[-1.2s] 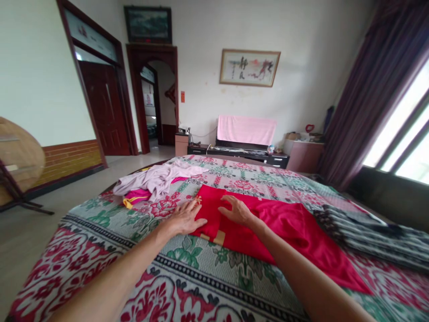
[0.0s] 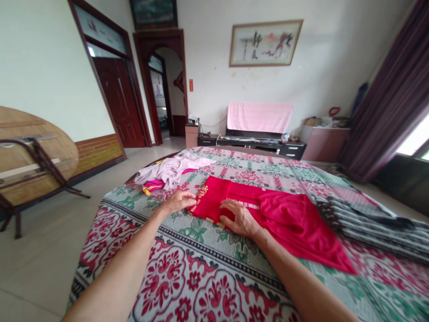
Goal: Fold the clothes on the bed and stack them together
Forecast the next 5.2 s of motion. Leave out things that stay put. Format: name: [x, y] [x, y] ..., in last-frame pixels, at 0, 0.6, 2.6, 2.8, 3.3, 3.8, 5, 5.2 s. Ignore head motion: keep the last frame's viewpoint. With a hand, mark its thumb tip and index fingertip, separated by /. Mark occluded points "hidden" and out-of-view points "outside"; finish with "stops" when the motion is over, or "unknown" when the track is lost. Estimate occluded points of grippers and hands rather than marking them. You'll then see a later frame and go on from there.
red T-shirt with gold print: [263, 213] [265, 213] [258, 213] [259, 214] [261, 213] [263, 213] [247, 210] [247, 210]
left hand: [195, 202]/[195, 199] [190, 211]/[185, 212] [196, 204]/[186, 210] [195, 198]/[188, 203] [200, 195]/[197, 194] stops
right hand: [222, 217]/[218, 210] [218, 218]/[214, 217] [219, 217]/[217, 221] [219, 217]/[218, 223] [220, 217]/[215, 219] [223, 203]/[226, 192] [282, 210]/[278, 211] [298, 204]/[293, 205]

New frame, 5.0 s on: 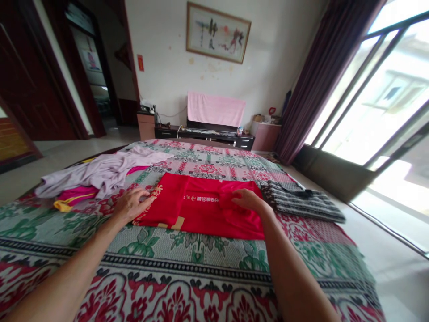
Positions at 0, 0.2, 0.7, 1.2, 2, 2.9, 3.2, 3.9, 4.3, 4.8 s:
left hand: [153, 198]/[148, 197] [152, 198]/[148, 194] [184, 193]/[187, 189] [221, 205]/[225, 204] [224, 199]/[228, 201] [224, 205]/[223, 198] [223, 205]/[223, 198] [223, 204]/[223, 196] [225, 206]/[228, 207] [224, 205]/[228, 206]
right hand: [235, 198]/[232, 199] [247, 190]/[244, 192] [251, 187]/[250, 184] [246, 199]/[245, 197] [256, 201]/[254, 205] [251, 182]/[248, 180] [254, 184]/[253, 184] [245, 183]/[240, 184] [244, 179]/[241, 181] [245, 189]/[243, 190]

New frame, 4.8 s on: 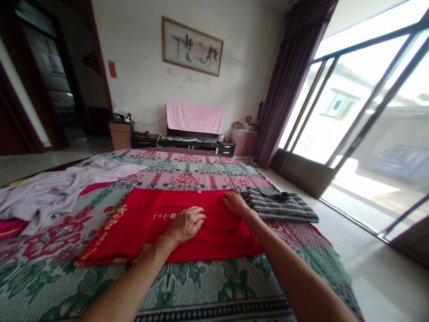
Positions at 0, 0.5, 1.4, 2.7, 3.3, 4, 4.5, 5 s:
left hand: [202, 220]/[207, 220] [203, 201]/[203, 195] [211, 201]/[207, 194] [209, 223]/[208, 210] [210, 223]/[210, 211] [221, 223]/[223, 226] [239, 247]/[236, 246] [236, 252]/[233, 259]
right hand: [225, 199]/[224, 199] [225, 202]/[225, 197] [225, 203]/[227, 196] [224, 210]/[219, 199] [242, 213]/[238, 213] [247, 223]/[241, 223] [242, 218]/[240, 221] [241, 213]/[239, 215]

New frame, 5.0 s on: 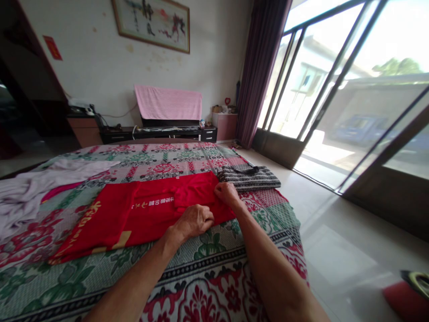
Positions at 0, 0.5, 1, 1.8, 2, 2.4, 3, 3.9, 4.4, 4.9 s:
red T-shirt with gold print: [156, 209] [155, 208] [156, 207] [156, 207] [156, 208] [156, 208] [165, 207] [166, 205] [172, 204] [177, 206]
left hand: [210, 222]/[209, 227] [201, 205]/[203, 203] [198, 205]/[198, 206] [190, 202]/[194, 203] [195, 202]/[194, 204] [196, 204]/[195, 204] [193, 203]/[192, 203] [79, 224]/[74, 234] [80, 231]/[78, 239] [84, 234]/[79, 240]
right hand: [217, 190]/[215, 192] [219, 188]/[214, 188] [211, 199]/[211, 199] [214, 197]/[212, 198] [217, 194]/[216, 198] [214, 189]/[209, 187] [209, 193]/[205, 193] [210, 191]/[205, 189] [132, 194]/[121, 195] [87, 199]/[100, 189]

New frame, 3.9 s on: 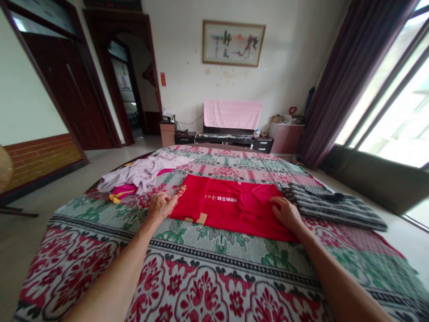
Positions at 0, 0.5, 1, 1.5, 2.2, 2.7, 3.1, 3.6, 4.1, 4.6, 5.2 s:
red T-shirt with gold print: [231, 205] [237, 205] [239, 209] [247, 207] [253, 209] stops
left hand: [176, 197]/[171, 203] [175, 202]/[173, 207] [176, 205]/[173, 209] [194, 195]/[193, 197] [226, 213]/[228, 213] [232, 214]/[236, 213] [222, 200]/[223, 199] [220, 212]/[217, 200] [220, 211]/[218, 198] [221, 213]/[219, 201] [218, 209]/[216, 198]
right hand: [274, 205]/[268, 201] [207, 187]/[200, 185] [178, 182]/[183, 177] unknown

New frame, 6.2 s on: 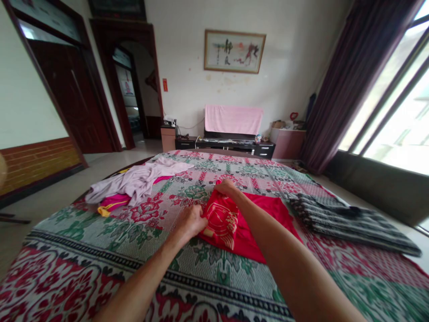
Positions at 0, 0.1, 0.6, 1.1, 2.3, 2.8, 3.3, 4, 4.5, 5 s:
red T-shirt with gold print: [248, 224] [237, 222] [217, 214] [219, 210] [222, 207] [217, 197] [202, 187] [208, 193] [217, 203] [218, 204]
left hand: [202, 218]/[201, 218] [191, 208]/[192, 207] [181, 187]/[182, 185] [180, 189]/[179, 184] [205, 233]/[217, 225] [207, 209]/[213, 209] [183, 182]/[181, 181] [187, 197]/[183, 200] [189, 199]/[185, 201] [187, 200]/[183, 207]
right hand: [214, 190]/[214, 190] [213, 186]/[213, 188] [212, 172]/[208, 176] [233, 183]/[230, 182] [267, 215]/[256, 210] [251, 188]/[247, 186] [224, 170]/[223, 165] unknown

